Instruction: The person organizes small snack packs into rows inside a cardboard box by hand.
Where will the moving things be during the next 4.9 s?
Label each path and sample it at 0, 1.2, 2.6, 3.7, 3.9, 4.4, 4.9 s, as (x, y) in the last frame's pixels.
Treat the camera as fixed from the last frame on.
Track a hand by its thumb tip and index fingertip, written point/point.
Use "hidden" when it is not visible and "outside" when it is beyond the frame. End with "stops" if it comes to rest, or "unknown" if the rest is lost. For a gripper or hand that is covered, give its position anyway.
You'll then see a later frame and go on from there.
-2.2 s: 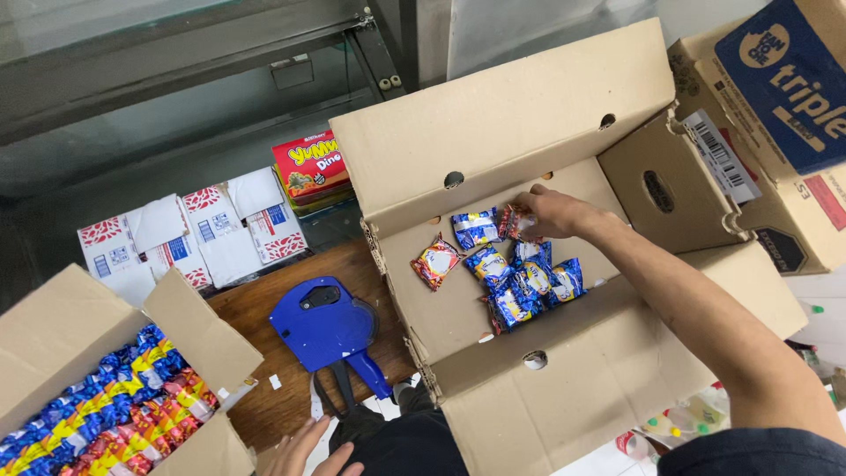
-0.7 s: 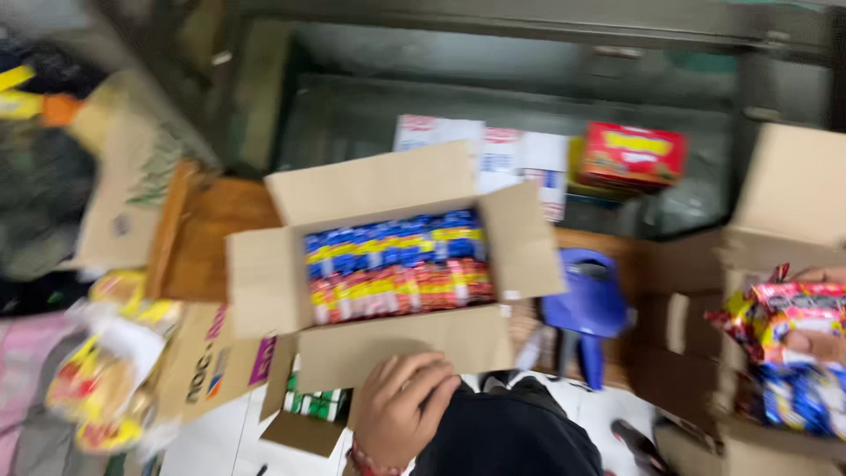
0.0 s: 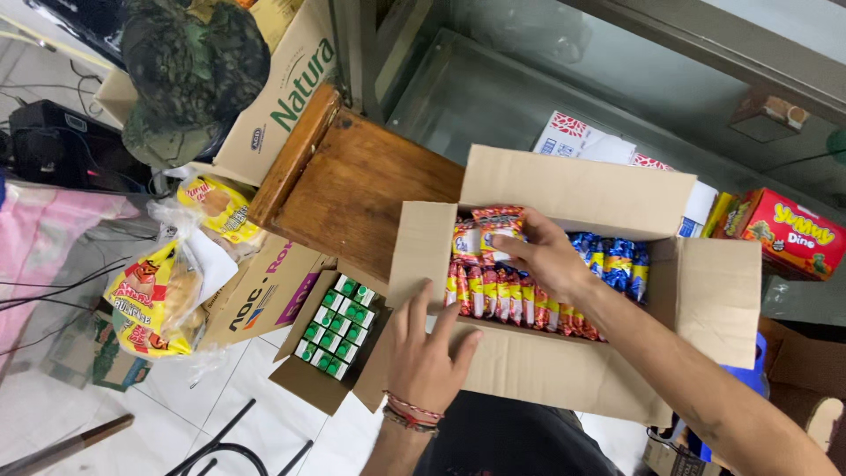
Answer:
blue snack pack: hidden hidden outside (549, 251) stops
left hand: (477, 333)/(457, 308) (581, 396)/(573, 358) outside (611, 446)/(600, 437) (646, 457)/(635, 449) outside outside
right hand: (494, 240)/(508, 230) (770, 390)/(739, 345) outside (552, 263)/(552, 249) (592, 300)/(581, 263) outside outside

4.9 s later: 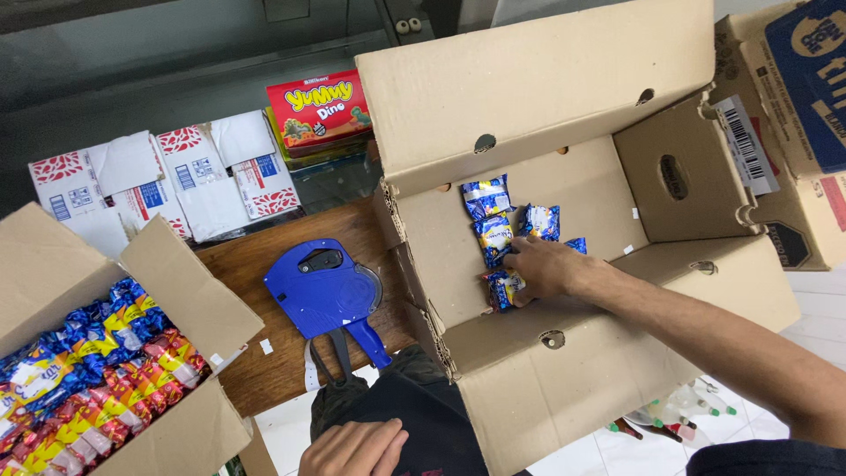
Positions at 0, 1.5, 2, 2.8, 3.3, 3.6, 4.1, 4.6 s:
blue snack pack: (508, 288) (83, 339) (120, 312) stops
red snack pack: (492, 287) (70, 350) (74, 344) stops
blue snack pack: (539, 222) hidden hidden hidden (532, 222) (531, 217) (371, 315) outside
left hand: (403, 430)/(398, 428) outside outside outside (384, 436)/(380, 436) (397, 428)/(392, 427) outside outside
right hand: (517, 306)/(507, 269) (107, 311)/(142, 295) (168, 296)/(150, 254) (323, 371)/(279, 326) (539, 249)/(530, 203) (534, 244)/(535, 201) (397, 332)/(369, 287) (21, 465)/(18, 436)

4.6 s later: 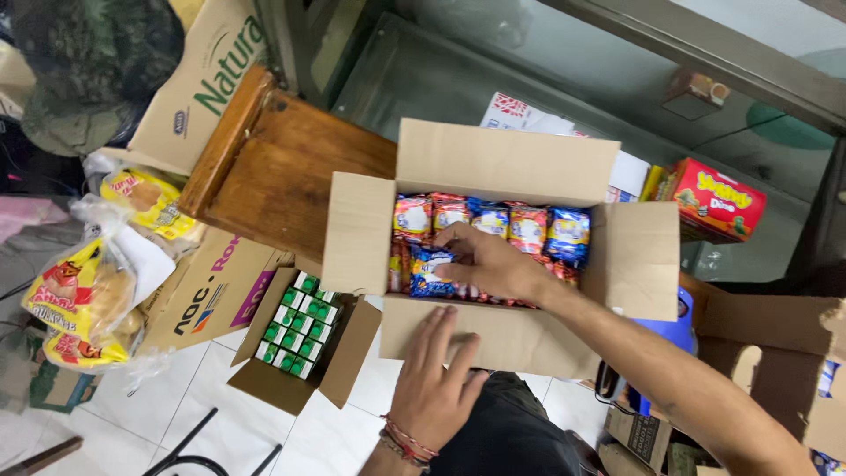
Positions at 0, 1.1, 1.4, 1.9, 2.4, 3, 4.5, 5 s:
blue snack pack: (434, 271) (411, 266) stops
blue snack pack: (799, 365) (799, 365) (798, 365) (777, 361) outside (470, 270) (453, 270) (453, 270)
blue snack pack: (773, 406) (773, 406) (773, 406) (773, 406) hidden hidden (766, 413) (838, 414)
left hand: (486, 367)/(476, 339) (594, 428)/(589, 419) (646, 456)/(646, 448) (661, 469)/(658, 463) (618, 444)/(615, 434) (516, 410)/(511, 406) (652, 472)/(649, 470) (640, 458)/(635, 450)
right hand: (439, 269)/(438, 249) (840, 394)/(833, 374) (783, 382)/(829, 369) (762, 374)/(789, 354) (829, 396)/(816, 389) (474, 274)/(476, 242) (765, 431)/(770, 393) (832, 426)/(840, 392)

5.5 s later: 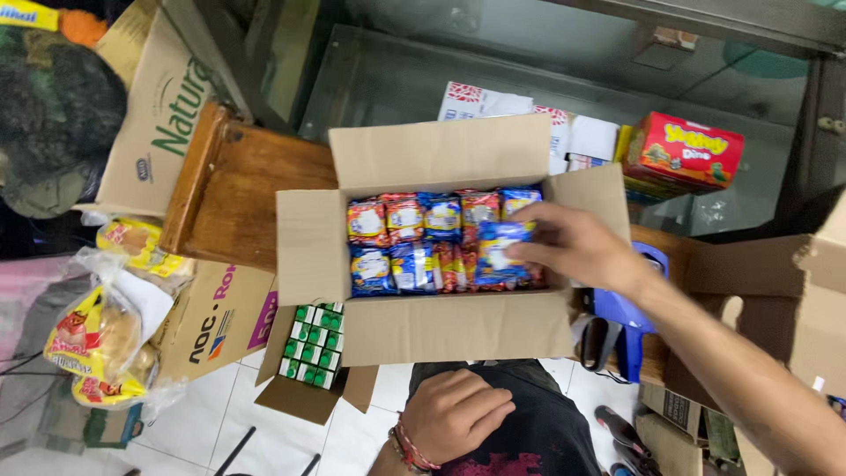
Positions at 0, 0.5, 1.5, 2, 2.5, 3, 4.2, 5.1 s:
small cardboard snack box: (447, 241) (447, 241) (447, 241) (447, 241) (447, 241) (447, 241) (438, 233) (442, 223)
blue snack pack: (504, 254) (453, 264) (448, 259) (446, 257) (446, 257) (446, 257) hidden hidden
blue snack pack: hidden hidden (808, 417) outside (597, 275) (488, 253) hidden hidden
left hand: (512, 402)/(507, 400) (482, 393)/(477, 391) (561, 445)/(568, 439) (612, 440)/(615, 440) (536, 413)/(531, 416) (402, 356)/(391, 344) (439, 262)/(398, 204) (457, 143)/(421, 155)
right hand: (513, 257)/(508, 231) (462, 270)/(467, 239) (815, 438)/(811, 381) outside (617, 283)/(618, 255) (498, 253)/(492, 219) (574, 221)/(629, 176) (500, 268)/(488, 252)

